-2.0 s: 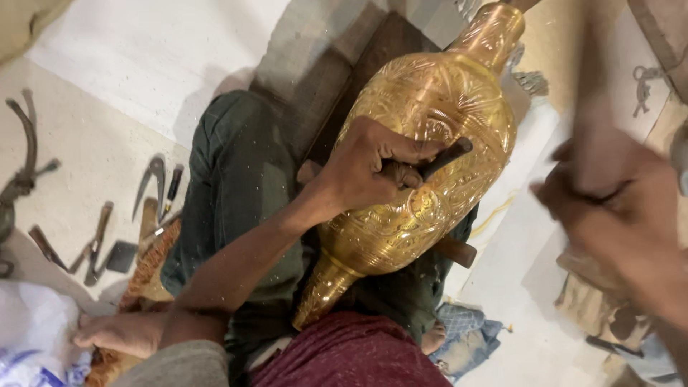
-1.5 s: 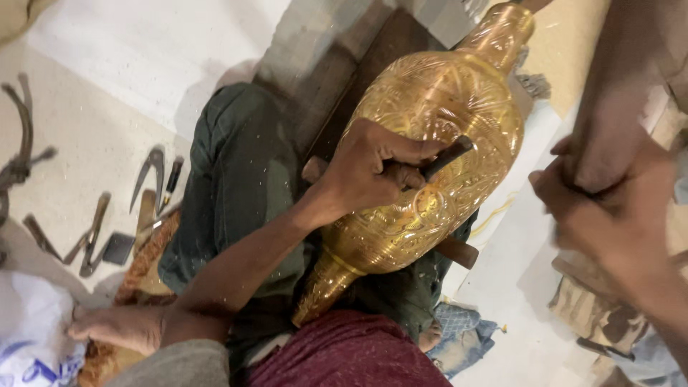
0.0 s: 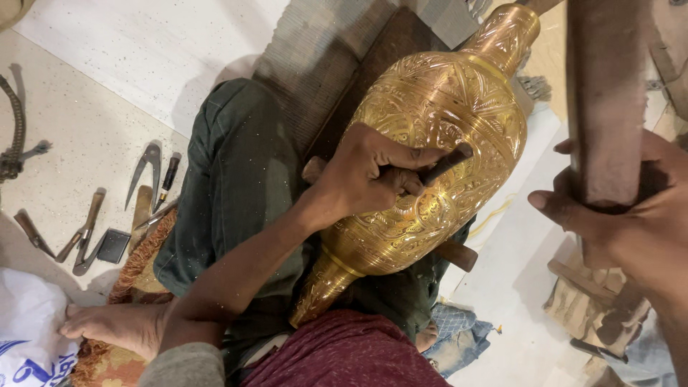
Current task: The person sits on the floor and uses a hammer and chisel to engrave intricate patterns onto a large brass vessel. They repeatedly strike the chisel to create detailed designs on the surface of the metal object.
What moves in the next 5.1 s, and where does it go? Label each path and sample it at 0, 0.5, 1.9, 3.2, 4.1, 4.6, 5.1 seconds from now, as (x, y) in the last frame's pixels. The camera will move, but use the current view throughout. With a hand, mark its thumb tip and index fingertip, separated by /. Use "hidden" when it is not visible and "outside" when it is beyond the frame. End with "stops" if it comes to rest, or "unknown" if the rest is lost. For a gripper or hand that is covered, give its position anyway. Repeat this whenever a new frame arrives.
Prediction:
dark metal chisel: (445, 164) (449, 162) (439, 157) (430, 161) (424, 165) stops
wooden mallet stick: (608, 102) (539, 145) (468, 104) (461, 108) (506, 117) (585, 97) (486, 149)
left hand: (404, 186)/(434, 157) (411, 185)/(435, 154) (408, 182)/(429, 149) (406, 178)/(419, 152) (394, 177)/(413, 151) (397, 186)/(412, 159) (390, 184)/(409, 154)
right hand: (541, 199)/(563, 167) (545, 215)/(550, 204) (525, 204)/(532, 181) (518, 209)/(525, 194) (517, 218)/(525, 200) (514, 199)/(533, 204) (517, 211)/(522, 205)

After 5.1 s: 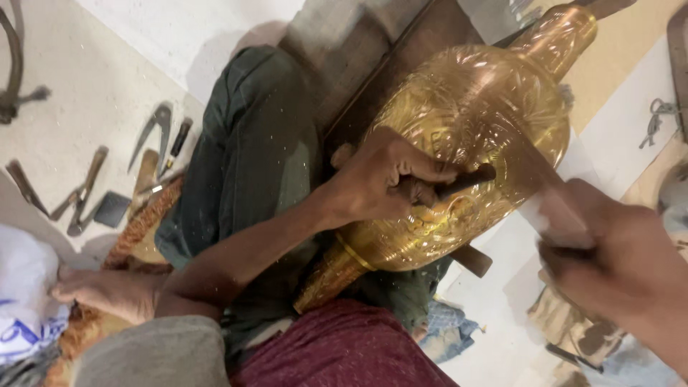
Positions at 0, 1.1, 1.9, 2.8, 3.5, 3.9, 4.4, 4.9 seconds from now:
dark metal chisel: (466, 182) (454, 186) (444, 188) (445, 195) (436, 202) (429, 205) (428, 204) (390, 108)
wooden mallet stick: (532, 172) (642, 155) (482, 155) (618, 195) (609, 198) (624, 241) (532, 235) (622, 300)
left hand: (431, 196)/(457, 169) (420, 192)/(451, 167) (408, 201)/(441, 173) (401, 211)/(437, 182) (387, 212)/(425, 192) (377, 196)/(415, 196) (378, 200)/(421, 195) (396, 129)/(401, 125)
right hand: (554, 239)/(560, 233) (536, 255)/(540, 247) (530, 248)/(537, 228) (528, 250)/(544, 254) (513, 256)/(527, 259) (526, 276)/(544, 285) (523, 287)/(537, 265) (535, 281)/(556, 275)

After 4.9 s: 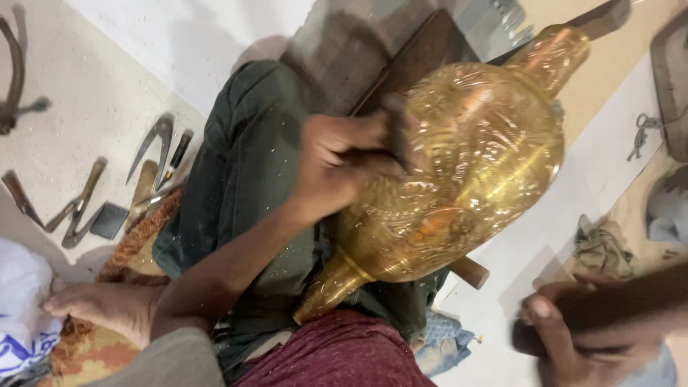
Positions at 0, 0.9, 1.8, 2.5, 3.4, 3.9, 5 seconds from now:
dark metal chisel: (397, 134) (580, 266) (539, 299) (529, 288) (525, 283) (519, 279) (527, 273)
wooden mallet stick: (613, 315) (483, 303) (522, 359) (520, 329) (521, 342) (503, 280) (511, 274)
left hand: (402, 153)/(407, 151) (538, 270)/(580, 259) (527, 279)/(535, 295) (517, 263)/(527, 279) (507, 260)/(521, 276) (497, 251)/(523, 269) (505, 253)/(537, 269)
right hand: (531, 297)/(551, 291) (428, 331)/(440, 324) (439, 316)/(452, 315) (441, 313)/(448, 316) (442, 311)/(450, 315) (453, 314)/(461, 310) (460, 312)/(469, 313)

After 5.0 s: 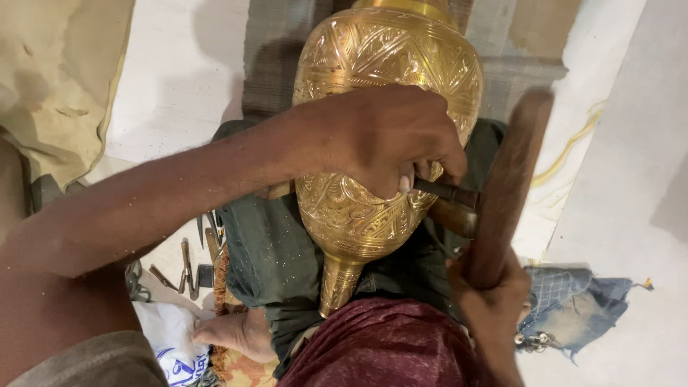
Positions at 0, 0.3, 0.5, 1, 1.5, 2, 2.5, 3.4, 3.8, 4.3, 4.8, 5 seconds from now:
dark metal chisel: (444, 191) (442, 190) (440, 189) (435, 181) (423, 171) (413, 158) (408, 146) (171, 233) (196, 209) (240, 168) (291, 74) (304, 70)
wooden mallet stick: (509, 191) (571, 272) (579, 244) (582, 277) (513, 177) (547, 163) (605, 220) (499, 218) (503, 228) (509, 212) (556, 42) outside
left hand: (401, 180)/(458, 180) (390, 173)/(451, 175) (382, 172)/(443, 178) (376, 164)/(435, 165) (374, 156)/(426, 163) (352, 157)/(413, 143) (336, 157)/(405, 126) (181, 223)/(175, 217) (366, 334)/(366, 322) (259, 183)/(238, 150) (315, 80)/(296, 54) (323, 96)/(296, 51)
right hand: (451, 263)/(464, 260) (452, 260)/(477, 258) (458, 256)/(473, 257) (459, 269)/(477, 266) (459, 261)/(477, 247) (481, 247)/(502, 239) (488, 239)/(507, 236) (450, 247)/(454, 242) (459, 254)/(466, 247) (470, 245)/(472, 244) (500, 154)/(524, 137) (478, 96)/(502, 58)

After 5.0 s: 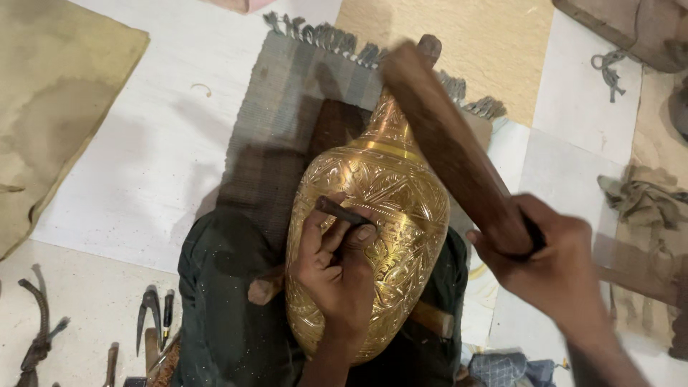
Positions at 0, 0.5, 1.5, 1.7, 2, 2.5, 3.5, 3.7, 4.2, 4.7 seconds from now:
dark metal chisel: (344, 213) (345, 220) (346, 216) (347, 215) (359, 224) (354, 218) (368, 228) (372, 231) (362, 225) (358, 228)
wooden mallet stick: (457, 151) (310, 152) (259, 121) (251, 139) (317, 190) (269, 165) (336, 195) (345, 198) (330, 189) (298, 169)
left hand: (358, 234)/(340, 198) (356, 239)/(345, 205) (355, 243)/(348, 208) (360, 237)/(348, 206) (358, 241)/(351, 212) (362, 238)/(355, 214) (366, 245)/(359, 212) (366, 244)/(361, 209) (368, 239)/(363, 213) (365, 245)/(351, 211)
right hand: (478, 244)/(492, 220) (476, 213)/(462, 177) (440, 182)/(439, 160) (441, 175)/(437, 157) (446, 170)/(431, 155) (432, 189)/(422, 158) (465, 193)/(450, 172) (482, 182)/(462, 155) (466, 187)/(449, 164) (471, 201)/(430, 164)

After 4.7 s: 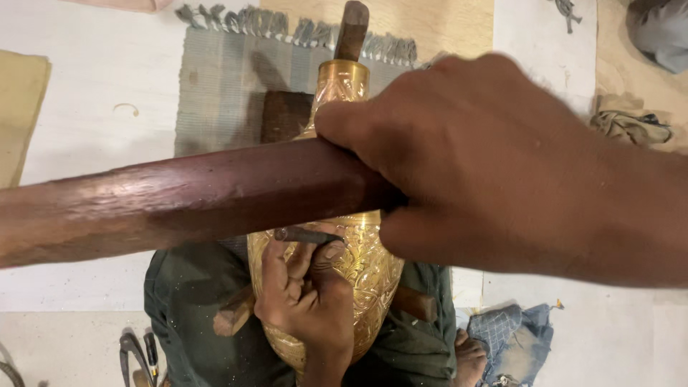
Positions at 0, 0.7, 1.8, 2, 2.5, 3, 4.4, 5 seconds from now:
dark metal chisel: (307, 235) (312, 233) (335, 241) (335, 238) (338, 239) (341, 241) (273, 224) (410, 262)
wooden mallet stick: (199, 201) (210, 161) (282, 222) (288, 206) (287, 210) (281, 219) (453, 284) (451, 287)
left hand: (319, 251)/(294, 220) (326, 256)/(313, 222) (327, 252)/(316, 222) (328, 253)/(317, 217) (328, 252)/(324, 226) (330, 259)/(325, 223) (299, 244)/(278, 196) (372, 276)/(417, 253)
right hand: (406, 194)/(356, 160) (394, 177)/(364, 124) (444, 189)/(426, 176) (435, 176)/(425, 164) (441, 187)/(422, 167) (426, 199)/(400, 174) (421, 326)/(419, 315) (419, 336)/(423, 328)

